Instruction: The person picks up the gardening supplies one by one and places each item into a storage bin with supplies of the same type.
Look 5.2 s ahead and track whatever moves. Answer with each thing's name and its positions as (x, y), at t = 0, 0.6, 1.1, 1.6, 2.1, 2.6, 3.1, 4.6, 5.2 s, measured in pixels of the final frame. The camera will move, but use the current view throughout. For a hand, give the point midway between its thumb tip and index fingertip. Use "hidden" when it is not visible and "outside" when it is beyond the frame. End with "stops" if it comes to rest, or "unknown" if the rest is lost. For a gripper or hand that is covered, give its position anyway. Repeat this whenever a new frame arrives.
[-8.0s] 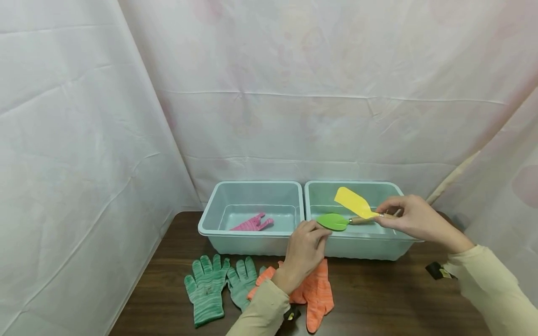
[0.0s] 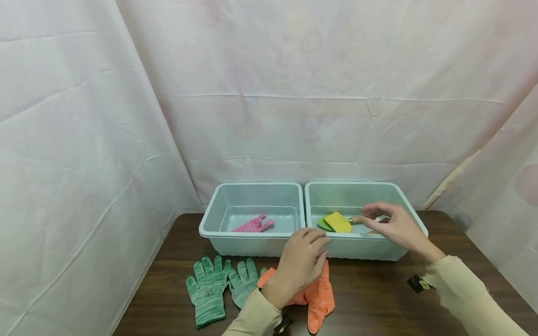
left hand: (329, 247) (322, 243) (316, 241) (307, 238) (298, 234) (292, 236) (290, 235) (256, 233) (245, 236)
right hand: (361, 218) (358, 225) (354, 232) (353, 238) (347, 244) (343, 250) (338, 258) (320, 277) (317, 284)

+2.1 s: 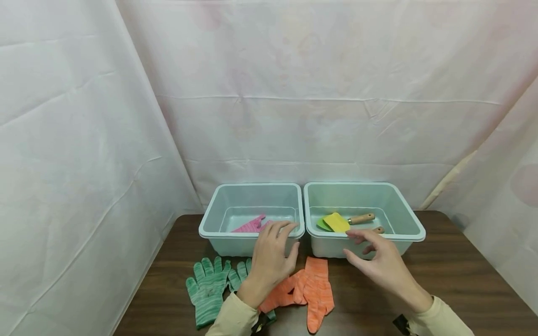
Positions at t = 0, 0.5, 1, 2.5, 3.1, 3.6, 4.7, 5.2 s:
left hand: (297, 234) (291, 236) (289, 235) (256, 234) (245, 236) (236, 237) (222, 237) (221, 236)
right hand: (345, 244) (341, 249) (336, 258) (319, 277) (316, 283) (315, 286) (314, 293) (315, 295)

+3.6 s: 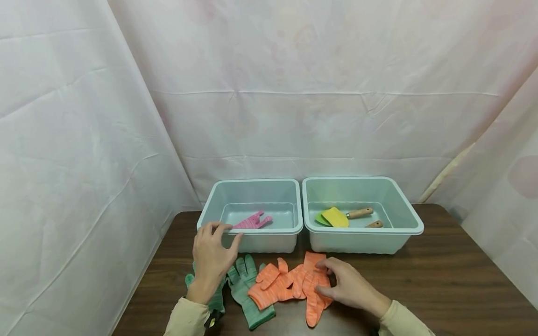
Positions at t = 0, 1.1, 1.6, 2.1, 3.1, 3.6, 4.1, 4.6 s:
orange knit glove: (314, 285) (314, 284) (314, 284) (314, 285) (313, 283) (312, 279) (310, 276) (309, 272)
left hand: (235, 234) (220, 234) stops

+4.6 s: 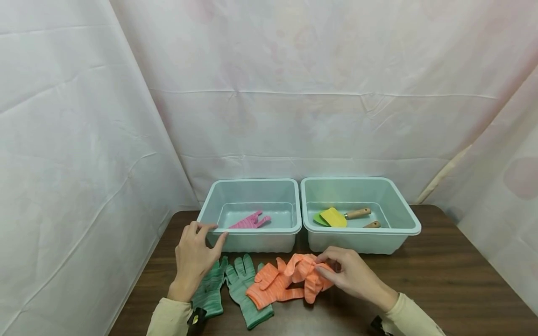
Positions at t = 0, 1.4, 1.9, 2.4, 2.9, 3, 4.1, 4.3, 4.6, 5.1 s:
orange knit glove: (308, 273) (309, 264) (309, 261) (308, 255) (307, 253) (307, 252) (304, 241) (303, 239) (303, 236) (300, 231)
right hand: (315, 270) (315, 262) (316, 259) (315, 254) (313, 251) (313, 251) (311, 237) (310, 236) (309, 233) (307, 227)

